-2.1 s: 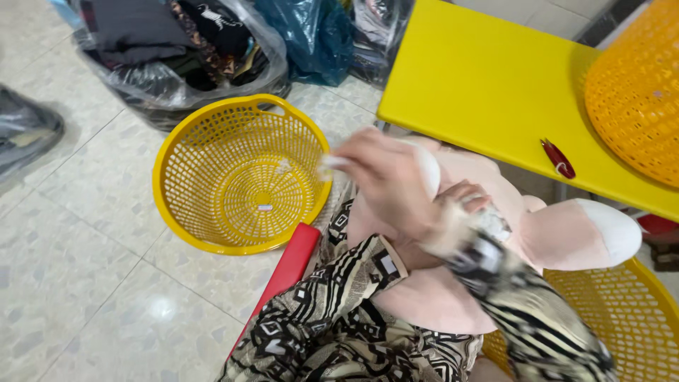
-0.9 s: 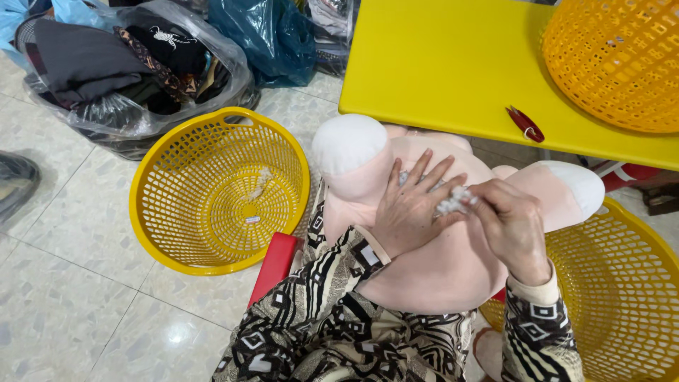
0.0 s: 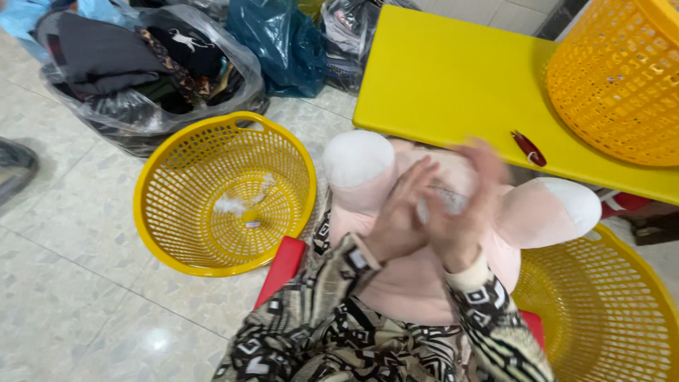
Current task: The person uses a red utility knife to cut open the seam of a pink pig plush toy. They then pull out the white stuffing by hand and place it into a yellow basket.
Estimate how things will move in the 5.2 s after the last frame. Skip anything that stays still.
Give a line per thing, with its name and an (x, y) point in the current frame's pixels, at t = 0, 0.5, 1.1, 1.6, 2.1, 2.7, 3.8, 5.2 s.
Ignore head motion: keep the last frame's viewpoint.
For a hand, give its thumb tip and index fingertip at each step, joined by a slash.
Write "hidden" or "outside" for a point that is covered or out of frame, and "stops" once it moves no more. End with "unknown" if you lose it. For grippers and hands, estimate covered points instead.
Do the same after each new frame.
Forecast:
pink pig plush toy: (430, 228) (433, 239) (437, 244) (433, 239) (441, 242) (437, 234) (435, 238) (444, 241)
white stuffing tuft: hidden hidden (447, 233) (274, 178) hidden hidden hidden hidden
left hand: (443, 221)/(430, 162) (454, 236)/(456, 222) (449, 229)/(452, 226) (266, 180)/(265, 174) (420, 236)/(423, 210) (414, 214)/(416, 197) (392, 219)/(406, 214) (424, 225)/(433, 210)
right hand: (416, 188)/(462, 146) (416, 245)/(507, 222) (424, 241)/(441, 218) (418, 239)/(443, 215) (412, 247)/(470, 208) (411, 220)/(421, 203) (413, 226)/(414, 211) (402, 232)/(448, 192)

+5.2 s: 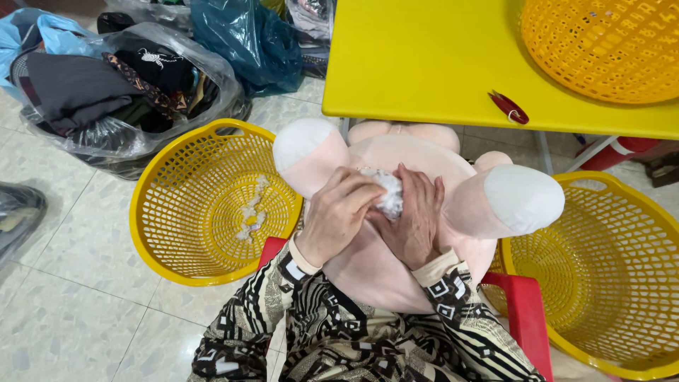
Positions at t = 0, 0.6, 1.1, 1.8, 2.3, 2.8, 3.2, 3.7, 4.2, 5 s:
pink pig plush toy: (401, 218) (401, 218) (400, 219) (398, 216) (407, 213) (413, 211) (403, 213) (405, 213) (408, 215) (414, 212)
white stuffing tuft: (386, 196) (360, 196) (237, 198) hidden hidden hidden hidden hidden hidden hidden
white stuffing tuft: hidden hidden hidden (394, 168) (418, 182) (273, 184) hidden hidden hidden hidden
white stuffing tuft: hidden hidden hidden hidden hidden hidden hidden hidden (413, 189) (201, 215)
left hand: (376, 204)/(381, 188) (332, 203)/(346, 190) (237, 179)/(202, 151) (390, 220)/(350, 148) (430, 199)/(414, 153) (425, 196)/(418, 162) (423, 205)/(381, 148) (424, 210)/(380, 157) (426, 193)/(425, 160) (428, 201)/(409, 150)
right hand: (366, 214)/(402, 168) (382, 208)/(384, 198) (377, 207)/(393, 184) (391, 168)/(392, 158) (434, 179)/(430, 172) (292, 197)/(280, 169) (319, 194)/(314, 179) (402, 192)/(398, 182) (425, 190)/(417, 179) (245, 242)/(226, 186)

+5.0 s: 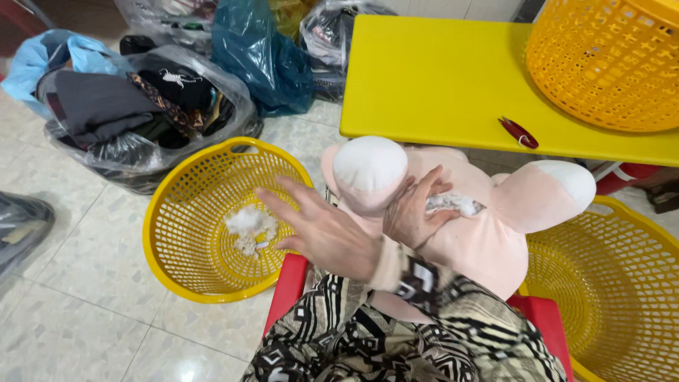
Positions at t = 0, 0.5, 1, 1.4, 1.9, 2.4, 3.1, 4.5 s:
pink pig plush toy: (440, 225) (435, 232) (432, 233) (437, 231) (427, 226) stops
white stuffing tuft: hidden hidden (462, 209) (428, 212) (429, 215) (338, 213) hidden hidden
left hand: (454, 215)/(437, 165) (471, 212)/(452, 203) (452, 204)/(454, 196) (418, 210)/(421, 199) (422, 210)/(432, 197) (312, 209)/(328, 196) (321, 204)/(317, 195) (410, 225)/(416, 204)
right hand: (284, 249)/(270, 193) (448, 237)/(500, 192) (440, 238)/(504, 195) (433, 241)/(472, 177) (412, 227)/(414, 194) (412, 217)/(415, 205) (409, 225)/(428, 192) (398, 224)/(409, 184)

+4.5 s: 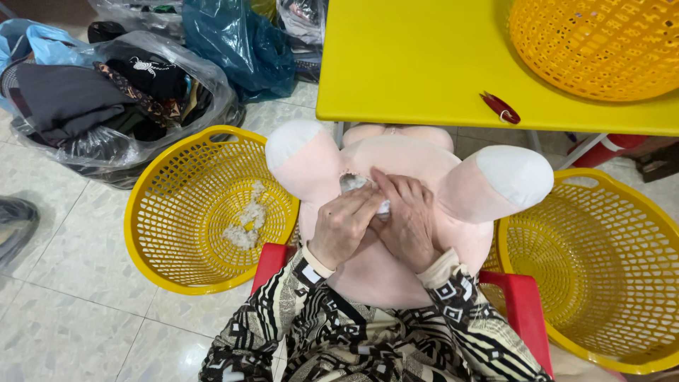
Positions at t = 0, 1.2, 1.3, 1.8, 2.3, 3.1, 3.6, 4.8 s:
pink pig plush toy: (393, 218) (400, 228) (398, 227) (400, 224) (400, 225) (396, 222) (399, 229) (403, 234)
white stuffing tuft: hidden hidden hidden (401, 204) (400, 208) (279, 194) hidden hidden
left hand: (376, 217)/(380, 195) (323, 200)/(318, 189) (382, 233)/(382, 202) (391, 204)/(400, 195) (402, 228)/(404, 180) (273, 182)/(276, 179) (255, 199)/(234, 178) (417, 252)/(391, 163)
right hand: (366, 216)/(373, 174) (372, 229)/(440, 187) (378, 229)/(443, 187) (379, 221)/(448, 182) (382, 216)/(417, 175) (384, 209)/(384, 194) (383, 218)/(422, 179) (408, 222)/(431, 203)

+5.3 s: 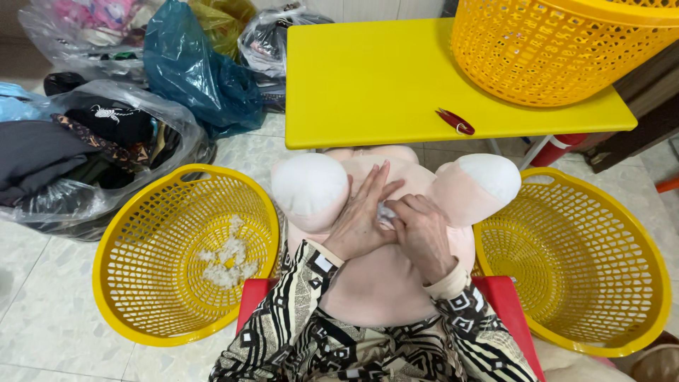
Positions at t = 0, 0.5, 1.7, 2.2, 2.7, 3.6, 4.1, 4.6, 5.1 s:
pink pig plush toy: (384, 233) (383, 231) (373, 230) (379, 229) (380, 230) (371, 226) (373, 228) stops
white stuffing tuft: hidden hidden hidden hidden hidden (355, 197) (352, 205) (204, 209) hidden
left hand: (400, 235)/(384, 163) (408, 226)/(377, 162) (399, 238)/(366, 170) (392, 224)/(417, 206) (369, 210)/(370, 193) (346, 198)/(352, 189) (338, 205)/(351, 188) (194, 210)/(195, 197) (291, 222)/(283, 210)
right hand: (392, 215)/(388, 203) (403, 202)/(397, 197) (385, 221)/(399, 187) (386, 241)/(453, 200) (378, 245)/(439, 191) (341, 222)/(356, 173) (342, 222)/(352, 183) (342, 223)/(356, 189) (344, 236)/(383, 178)

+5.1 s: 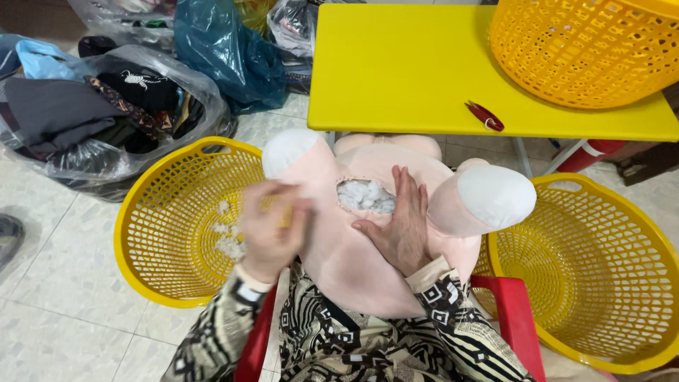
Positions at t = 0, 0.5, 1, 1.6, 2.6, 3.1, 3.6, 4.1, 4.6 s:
white stuffing tuft: hidden hidden hidden hidden hidden hidden hidden (351, 214) (212, 204)
left hand: (304, 205)/(297, 193) (368, 204)/(374, 194) (367, 206)/(354, 178) (364, 199)/(371, 177) (226, 196)/(206, 178) (353, 219)/(349, 212) (360, 223)/(359, 203) (333, 217)/(348, 210) (184, 200)/(181, 187)
right hand: (356, 226)/(403, 171) (352, 224)/(396, 168) (349, 227)/(398, 169) (350, 225)/(397, 160) (357, 236)/(415, 180) (350, 246)/(407, 195) (342, 235)/(389, 178) (348, 223)/(357, 207) (346, 221)/(359, 213)

